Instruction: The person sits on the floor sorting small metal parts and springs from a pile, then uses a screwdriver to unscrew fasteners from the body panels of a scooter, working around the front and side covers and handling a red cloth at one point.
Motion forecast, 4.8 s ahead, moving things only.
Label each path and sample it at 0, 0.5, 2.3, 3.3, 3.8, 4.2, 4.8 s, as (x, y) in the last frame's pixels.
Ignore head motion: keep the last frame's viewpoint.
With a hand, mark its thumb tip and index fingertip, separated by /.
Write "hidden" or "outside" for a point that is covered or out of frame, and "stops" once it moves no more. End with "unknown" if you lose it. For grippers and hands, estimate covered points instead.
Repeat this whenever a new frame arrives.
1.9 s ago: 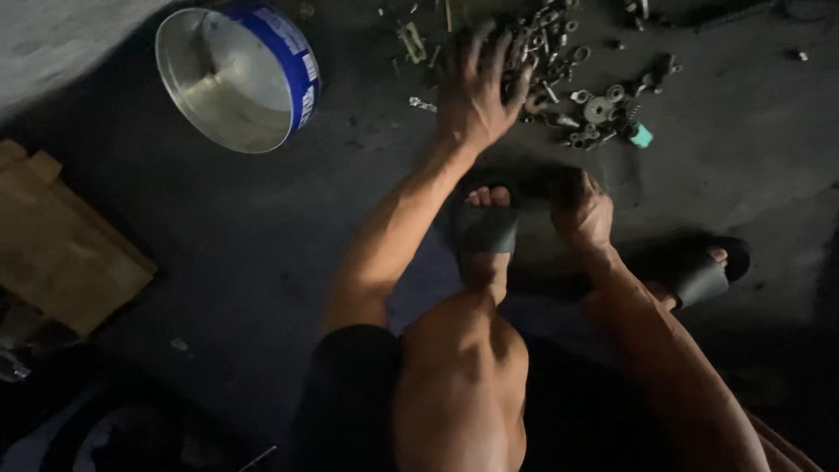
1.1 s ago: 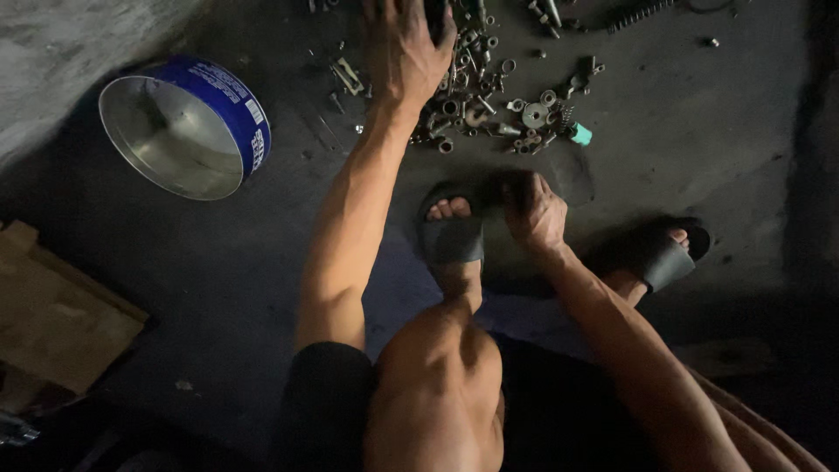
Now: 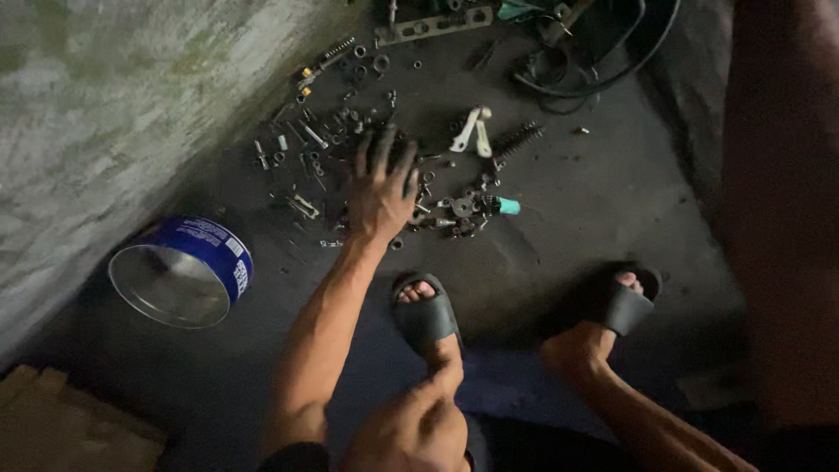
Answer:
pile of small nuts, bolts and washers: (374, 164) (372, 179) hidden (416, 194) (417, 190) (408, 190) (411, 186)
left hand: (418, 175)/(412, 144) (453, 80)/(454, 35) unknown
right hand: (662, 14)/outside (550, 127)/(572, 80) (506, 234)/(520, 214) (477, 252)/(477, 232) (464, 256)/(467, 235) (462, 255)/(462, 229) (475, 249)/(475, 224)

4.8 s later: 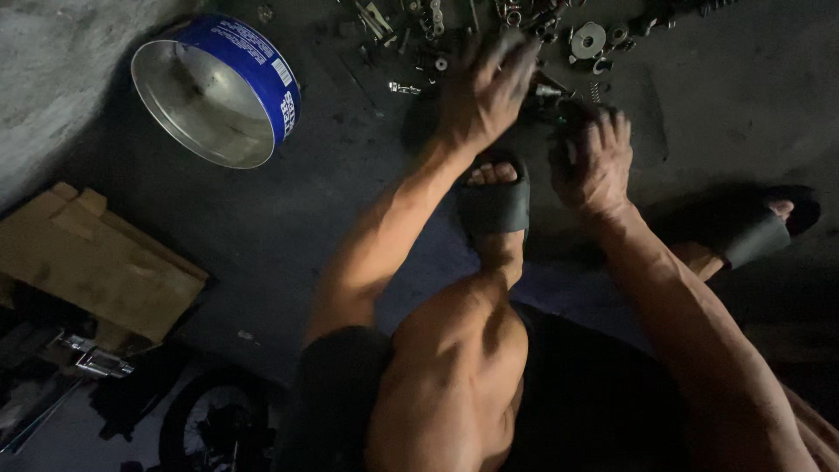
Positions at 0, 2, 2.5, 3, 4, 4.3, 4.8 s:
pile of small nuts, bolts and washers: (505, 37) (490, 23) stops
left hand: (533, 68)/(534, 40) outside (601, 127)/(610, 131) (579, 131)/(587, 137) (541, 120)/(547, 111) (542, 122)/(549, 121) (527, 137)/(534, 134)
right hand: (559, 140)/(570, 107) (660, 102)/(652, 94) (649, 147)/(638, 132) (629, 151)/(612, 138) (556, 140)/(560, 133) (548, 139)/(555, 124) (536, 147)/(542, 138)

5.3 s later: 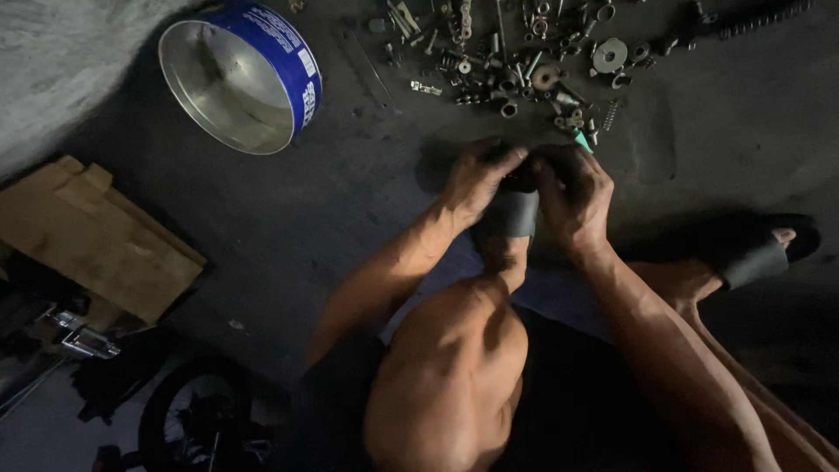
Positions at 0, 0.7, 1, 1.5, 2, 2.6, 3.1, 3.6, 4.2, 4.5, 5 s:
left hand: (523, 154)/(528, 147) (517, 144)/(514, 129) (463, 98)/(457, 96) (471, 142)/(475, 139) (509, 156)/(515, 159) (497, 155)/(502, 151) (461, 135)/(472, 133) unknown
right hand: (540, 163)/(541, 154) (543, 165)/(549, 161) (549, 162)/(556, 149) (537, 162)/(542, 153) (529, 166)/(527, 154) (515, 164)/(513, 147) (734, 65)/(730, 21) outside unknown

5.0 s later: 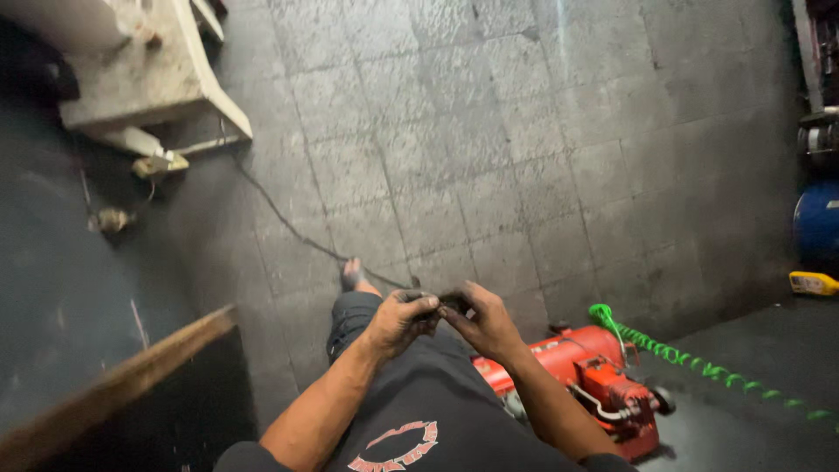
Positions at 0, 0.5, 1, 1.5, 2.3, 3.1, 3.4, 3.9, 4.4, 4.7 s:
left hand: (434, 300)/(439, 306) (524, 119)/(520, 135) outside outside outside outside outside outside outside outside
right hand: (444, 310)/(445, 299) (534, 120)/(534, 108) outside (769, 25)/(759, 48) outside outside outside outside outside outside

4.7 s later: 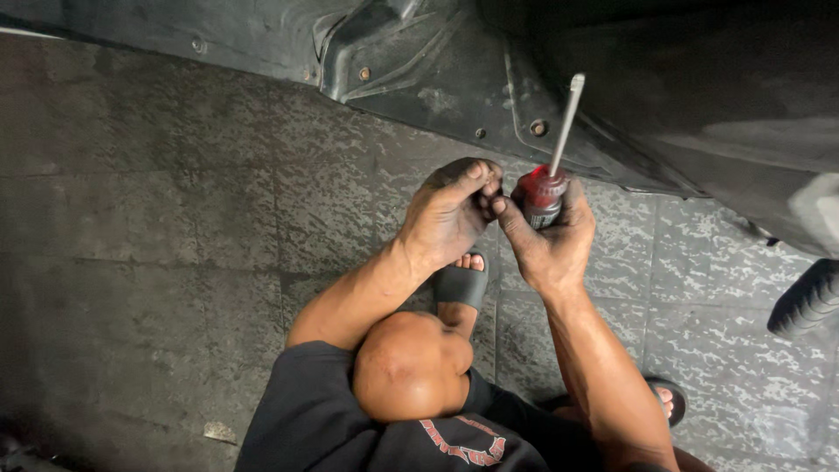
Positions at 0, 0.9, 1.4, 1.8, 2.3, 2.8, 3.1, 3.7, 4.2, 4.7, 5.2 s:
red and black handled screwdriver: (551, 181) (566, 198) (575, 195) (600, 251) (619, 265) (731, 257) (697, 234) (682, 188) (659, 181) (664, 188) (683, 193)
small metal screw: (496, 193) (498, 198) (496, 165) (590, 141) (601, 147) (830, 188) (812, 148) outside outside outside outside
left hand: (474, 167)/(486, 177) (480, 190)/(490, 186) (491, 165)/(500, 180) (580, 122)/(586, 140) (608, 146)/(604, 141) outside/(814, 178) (820, 169)/(795, 137) (741, 96)/(688, 56) (800, 92)/(703, 63) outside/(731, 74) outside/(743, 97)
right hand: (497, 204)/(527, 189) (499, 210)/(529, 196) (537, 227)/(565, 200) (598, 289)/(610, 257) (606, 309)/(671, 268) (744, 319)/(762, 291) (718, 293)/(725, 267) (706, 266)/(732, 230) (654, 259)/(665, 216) (642, 262)/(650, 230) (673, 269)/(675, 219)

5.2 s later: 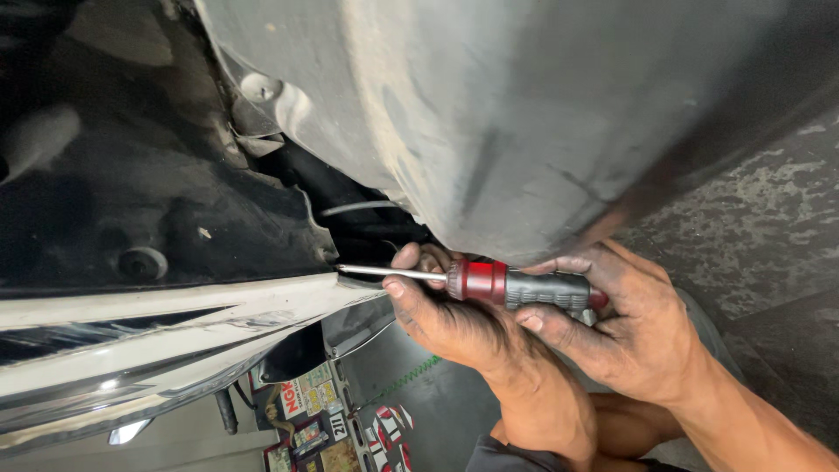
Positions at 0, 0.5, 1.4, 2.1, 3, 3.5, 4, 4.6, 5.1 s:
red and black handled screwdriver: (477, 281) (467, 281) (517, 309) (515, 334) (526, 311) (482, 306) (450, 295) (484, 271) (540, 230)
left hand: (384, 286)/(416, 259) (387, 284)/(424, 267) (366, 305)/(365, 247) (361, 310)/(368, 255) (362, 297)/(378, 246) (366, 299)/(383, 247) (374, 294)/(405, 275) (397, 271)/(437, 256) (463, 219)/(509, 202)
right hand: (531, 318)/(538, 271) (525, 322)/(532, 274) (496, 324)/(502, 292) (492, 354)/(506, 318) (498, 322)/(502, 306) (500, 311)/(505, 271) (504, 301)/(506, 281) (541, 292)/(534, 241) (607, 265)/(614, 184)

